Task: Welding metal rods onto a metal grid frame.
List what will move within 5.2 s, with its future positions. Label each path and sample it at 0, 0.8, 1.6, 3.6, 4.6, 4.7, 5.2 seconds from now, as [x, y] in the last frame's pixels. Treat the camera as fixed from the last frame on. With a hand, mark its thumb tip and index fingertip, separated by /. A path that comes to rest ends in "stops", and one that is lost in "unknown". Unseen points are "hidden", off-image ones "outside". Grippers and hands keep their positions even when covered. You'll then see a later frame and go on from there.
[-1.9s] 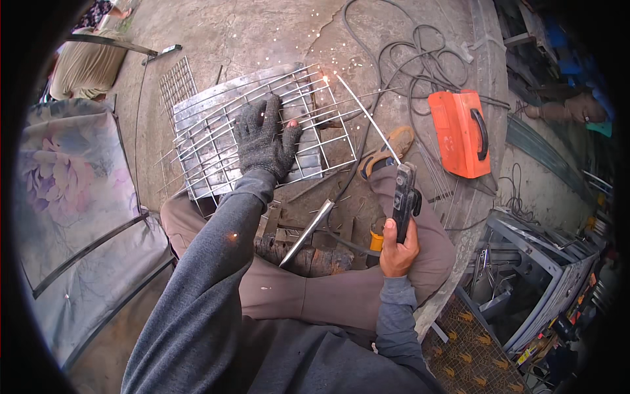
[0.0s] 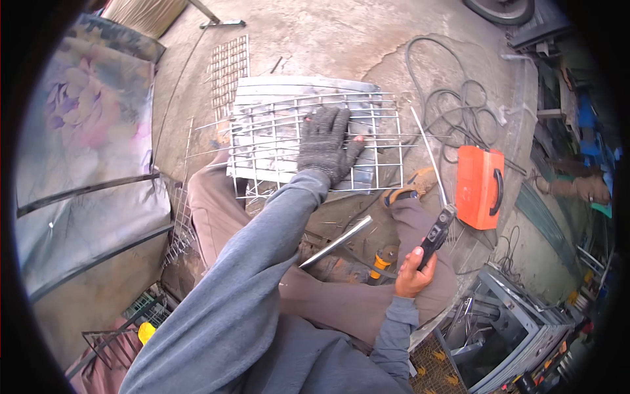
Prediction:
black electrode holder with welding rod: [438, 232] [425, 244] [415, 240] [436, 228] [448, 238] stops
silver L-shaped socket wrench: [337, 242] [337, 242] [337, 242] [329, 228] [296, 253] [298, 262] [303, 273]
left hand: [360, 140]/[344, 112] [314, 139]/[295, 113] [313, 141]/[294, 114] [310, 259]/[304, 245] [278, 285]/[289, 233] [267, 306]/[292, 243] [277, 314]/[283, 262]
right hand: [417, 249]/[423, 241] [404, 260]/[409, 254] [395, 260]/[406, 252] [415, 245]/[415, 236] [426, 254]/[419, 248] stops

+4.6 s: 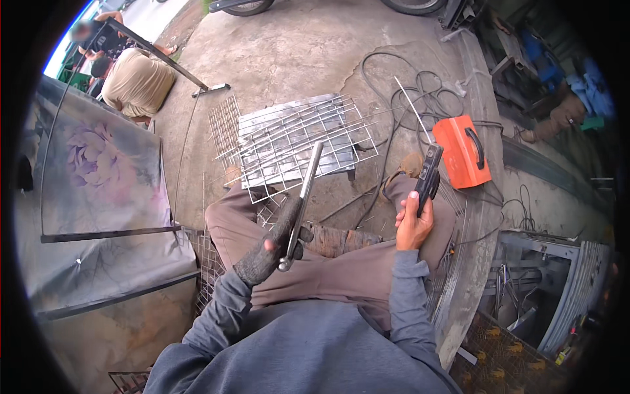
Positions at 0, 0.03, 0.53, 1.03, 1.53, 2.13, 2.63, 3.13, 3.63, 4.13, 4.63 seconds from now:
black electrode holder with welding rod: [429, 175] [430, 176] [426, 174] [407, 171] [411, 172] [411, 172] [410, 172] [406, 175] [407, 184] [402, 185] [389, 183]
silver L-shaped socket wrench: [302, 205] [304, 207] [310, 216] [288, 88] [306, 85] [308, 86] [312, 86] [311, 89] [321, 90] stops
left hand: [292, 228]/[297, 205] [284, 242]/[301, 210] [295, 256]/[295, 224] [285, 73]/[277, 78] [314, 71]/[297, 74] [293, 81]/[305, 69] [311, 71]/[306, 73] [300, 73]/[304, 68] [328, 73]/[316, 68] [327, 68]/[317, 65] [322, 67]/[309, 63]
right hand: [416, 194]/[411, 196] [415, 194]/[411, 195] [412, 192]/[408, 196] [397, 193]/[398, 189] [400, 194]/[401, 190] [400, 193]/[401, 190] [400, 193]/[401, 190] [396, 195]/[397, 191] [396, 204]/[400, 200] [391, 207]/[401, 198] [382, 205]/[394, 194]

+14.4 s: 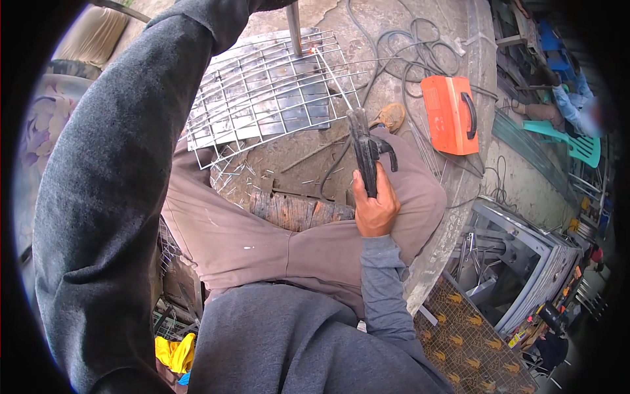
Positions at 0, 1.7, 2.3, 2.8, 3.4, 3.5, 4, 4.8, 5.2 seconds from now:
black electrode holder with welding rod: [364, 151] [369, 150] [387, 150] [386, 147] [378, 145] [374, 145] [372, 147] [390, 159] [381, 157]
silver L-shaped socket wrench: [293, 23] [297, 23] [299, 22] [284, 21] [266, 29] [263, 29] [264, 29] [264, 20] [264, 17]
left hand: outside outside outside outside [277, 3]/outside [277, 3]/outside [278, 4]/outside [276, 8]/[259, 12] [273, 10]/[258, 14]
right hand: [355, 176]/[375, 162] [359, 175]/[378, 162] [371, 173]/[385, 164] [370, 170]/[381, 162] [364, 171]/[378, 158] [363, 170]/[377, 157] [361, 173]/[377, 160] [371, 179]/[384, 174] [364, 181]/[378, 172]

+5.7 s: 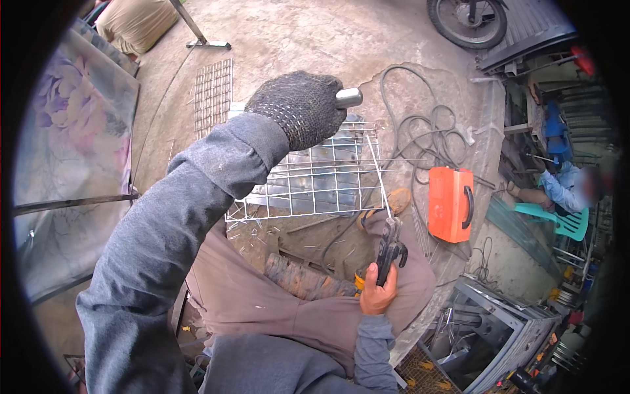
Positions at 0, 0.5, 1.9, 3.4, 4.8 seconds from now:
black electrode holder with welding rod: [389, 249] [387, 247] [335, 205] [331, 203] [328, 204]
silver L-shaped socket wrench: [332, 112] [321, 123] [260, 192] [268, 180] [272, 176]
left hand: [341, 111]/[325, 100] [334, 122]/[320, 111] [255, 236]/[260, 226] [264, 223]/[263, 214] [266, 216]/[266, 208]
right hand: [371, 266]/[384, 260] [372, 264]/[385, 256] [315, 213]/[325, 204] stops

